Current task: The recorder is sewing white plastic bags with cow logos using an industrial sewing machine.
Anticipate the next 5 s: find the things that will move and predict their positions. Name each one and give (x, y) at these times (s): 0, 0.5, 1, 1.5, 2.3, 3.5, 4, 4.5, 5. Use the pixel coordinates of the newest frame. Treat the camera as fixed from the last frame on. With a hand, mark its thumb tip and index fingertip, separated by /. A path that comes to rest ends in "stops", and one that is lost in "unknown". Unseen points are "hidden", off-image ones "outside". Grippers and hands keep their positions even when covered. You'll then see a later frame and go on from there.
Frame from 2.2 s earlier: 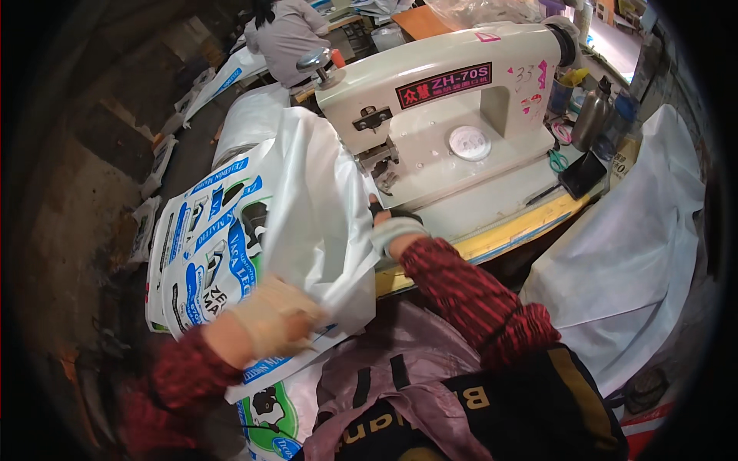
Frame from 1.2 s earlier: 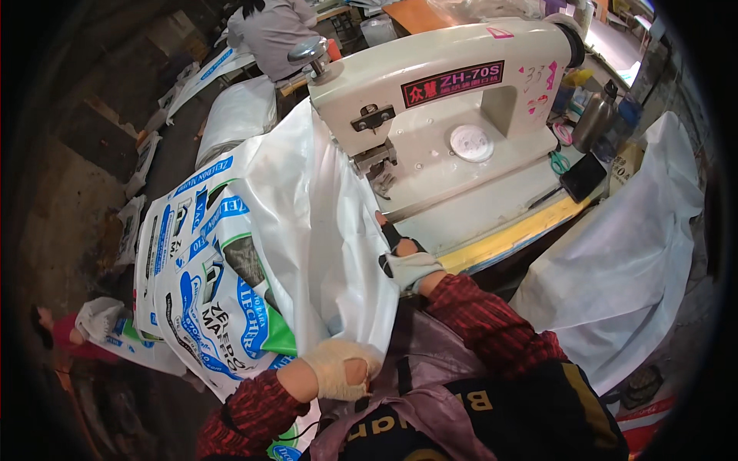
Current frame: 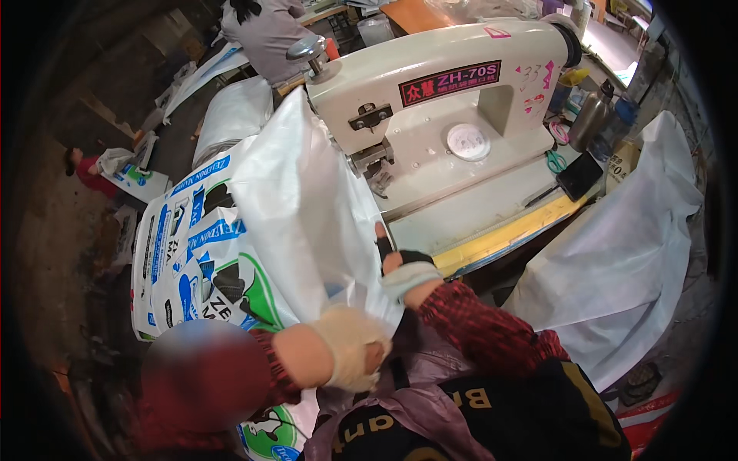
white plastic bag with cow logo: (294, 242) (285, 236) (297, 246) (297, 220) (297, 250) (303, 246) (306, 247) (267, 214) (197, 252)
left hand: (369, 376)/(366, 360) (367, 350)/(359, 341) (388, 353)/(383, 345) (340, 286)/(343, 281) (392, 354)/(386, 349) (402, 370)/(396, 364) (405, 368)/(400, 362) (366, 243)/(361, 236) (175, 275)/(167, 271)
right hand: (387, 272)/(385, 235) (381, 270)/(379, 258) (376, 260)/(379, 235) (384, 298)/(381, 263) (379, 258)/(386, 238) (382, 254)/(371, 245) (382, 245)/(379, 247) (381, 234)/(383, 236) (342, 209)/(339, 181)

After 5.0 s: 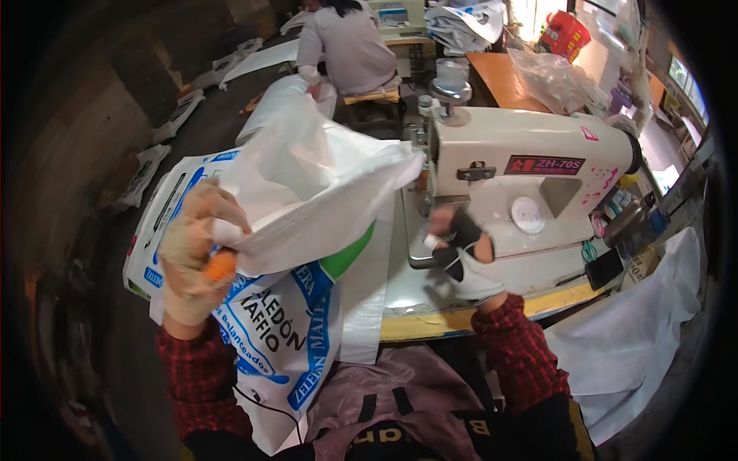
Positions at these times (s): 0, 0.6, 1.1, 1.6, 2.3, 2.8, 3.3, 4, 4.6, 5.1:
white plastic bag with cow logo: (300, 242) (233, 304) (164, 355) (188, 369) (190, 434) (221, 442) (234, 429) (209, 432) (223, 420) (230, 408)
left hand: (263, 258)/(250, 248) (203, 351)/(194, 348) (267, 424)/(254, 435) (122, 441)/(120, 438) outside outside outside outside outside outside
right hand: (433, 247)/(437, 221) (467, 158)/(454, 143) outside (310, 39)/(309, 29) (304, 354)/(304, 354) (304, 344)/(304, 347) (297, 361)/(293, 356) (293, 352)/(304, 348) (346, 320)/(351, 314) (356, 325)/(365, 321)

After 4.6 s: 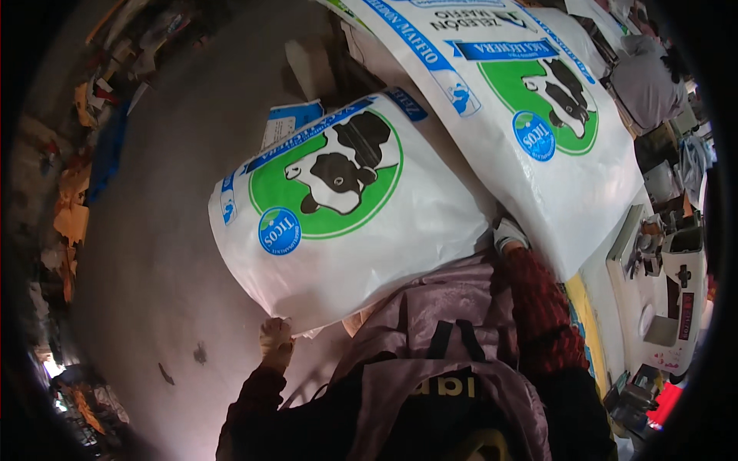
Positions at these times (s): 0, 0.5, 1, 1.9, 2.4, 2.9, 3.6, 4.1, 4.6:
white plastic bag with cow logo: (346, 202) (370, 195) (361, 197) (358, 178) (373, 173) stops
white plastic bag with cow logo: (530, 98) (530, 98) (530, 98) (530, 98) (530, 98) (530, 98) (530, 98) (547, 110) (565, 149)
left hand: (291, 336)/(288, 320) (303, 330)/(301, 322) (293, 303)/(286, 305) (312, 303)/(307, 298) (369, 270)/(361, 263) (398, 259)/(393, 250) (580, 237)/(590, 213) (589, 208)/(580, 207) (601, 106)/(599, 108)
right hand: (497, 223)/(501, 222) (490, 232)/(495, 237) (494, 233)/(500, 235) (476, 228)/(482, 227) (402, 190)/(403, 190) (483, 252)/(489, 245) (523, 288)/(518, 290) (606, 255)/(601, 249) (587, 266)/(582, 270)

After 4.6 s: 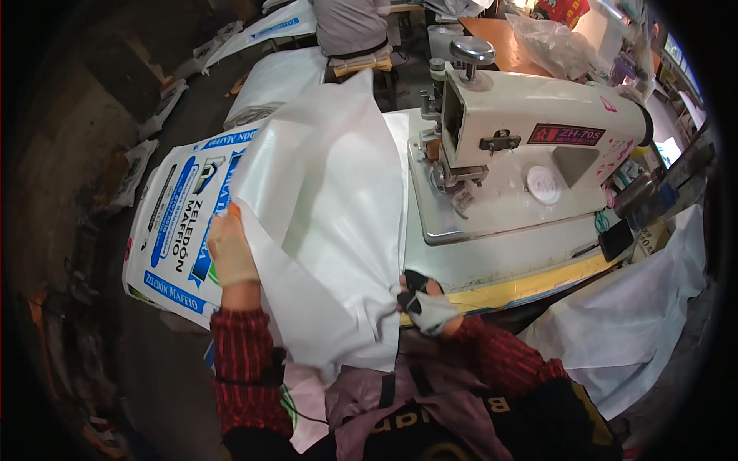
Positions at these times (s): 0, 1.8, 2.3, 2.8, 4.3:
white plastic bag with cow logo: (300, 230) (332, 259) (323, 240) (322, 244) (321, 222)
left hand: (242, 215)/(247, 213) (411, 185)/(408, 181) (379, 213)/(359, 207) (466, 387)/(466, 373) (415, 388)/(407, 368)
right hand: (397, 290)/(401, 292) (483, 352)/(473, 335) (430, 278)/(433, 251) (438, 290)/(439, 273) (431, 293)/(433, 269)

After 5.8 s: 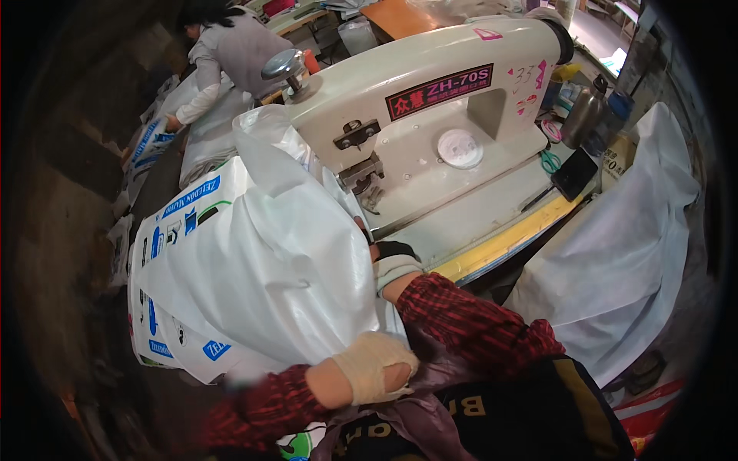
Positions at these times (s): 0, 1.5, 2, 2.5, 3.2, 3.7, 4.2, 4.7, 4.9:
white plastic bag with cow logo: (277, 265) (130, 341) (130, 354) (166, 447) (262, 441) (288, 424) (287, 419) (313, 439) (313, 439)
white plastic bag with cow logo: (179, 225) (179, 225) (179, 225) (179, 225) (179, 225) (179, 225) (179, 225) (179, 225) (209, 293)
left hand: (404, 383)/(396, 374) (188, 334)/(190, 331) (220, 345)/(233, 349) outside outside outside (336, 460)/outside (322, 288)/(305, 285) (302, 283)/(302, 291)
right hand: (369, 271)/(373, 256) (290, 240)/(270, 212) outside (220, 170)/(219, 155) (318, 350)/(326, 343) (339, 331)/(343, 323) (345, 332)/(345, 324) (364, 376)/(364, 368) (373, 351)/(374, 344)

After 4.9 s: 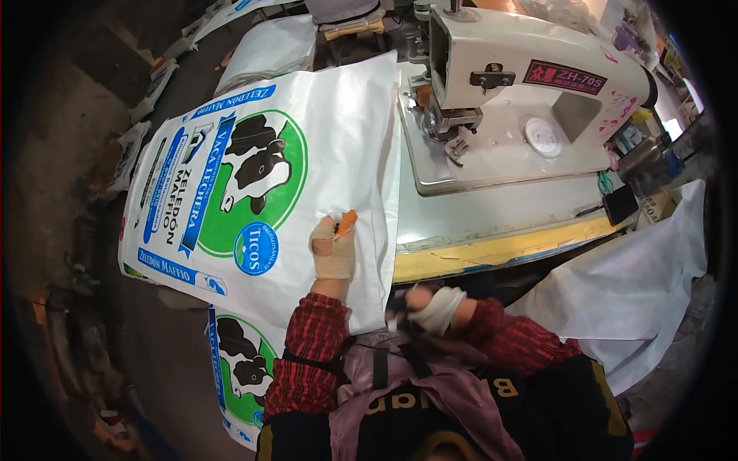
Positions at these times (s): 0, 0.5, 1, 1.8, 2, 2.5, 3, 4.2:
white plastic bag with cow logo: (259, 190) (262, 199) (262, 199) (265, 179) (307, 230) (326, 202) (313, 206) (317, 161)
left hand: (352, 217)/(348, 226) (240, 206)/(248, 220) (147, 255)/(150, 258) (203, 8)/(220, 29) (367, 101)/(358, 103) (387, 134)/(380, 131) (463, 373)/(450, 364) (394, 275)/(379, 249)
right hand: (402, 311)/(404, 305) (385, 229)/(389, 230) (383, 156)/(383, 146) (401, 287)/(392, 277) (433, 300)/(429, 280) (466, 285)/(458, 262) (432, 241)/(430, 203) (436, 194)/(442, 195)

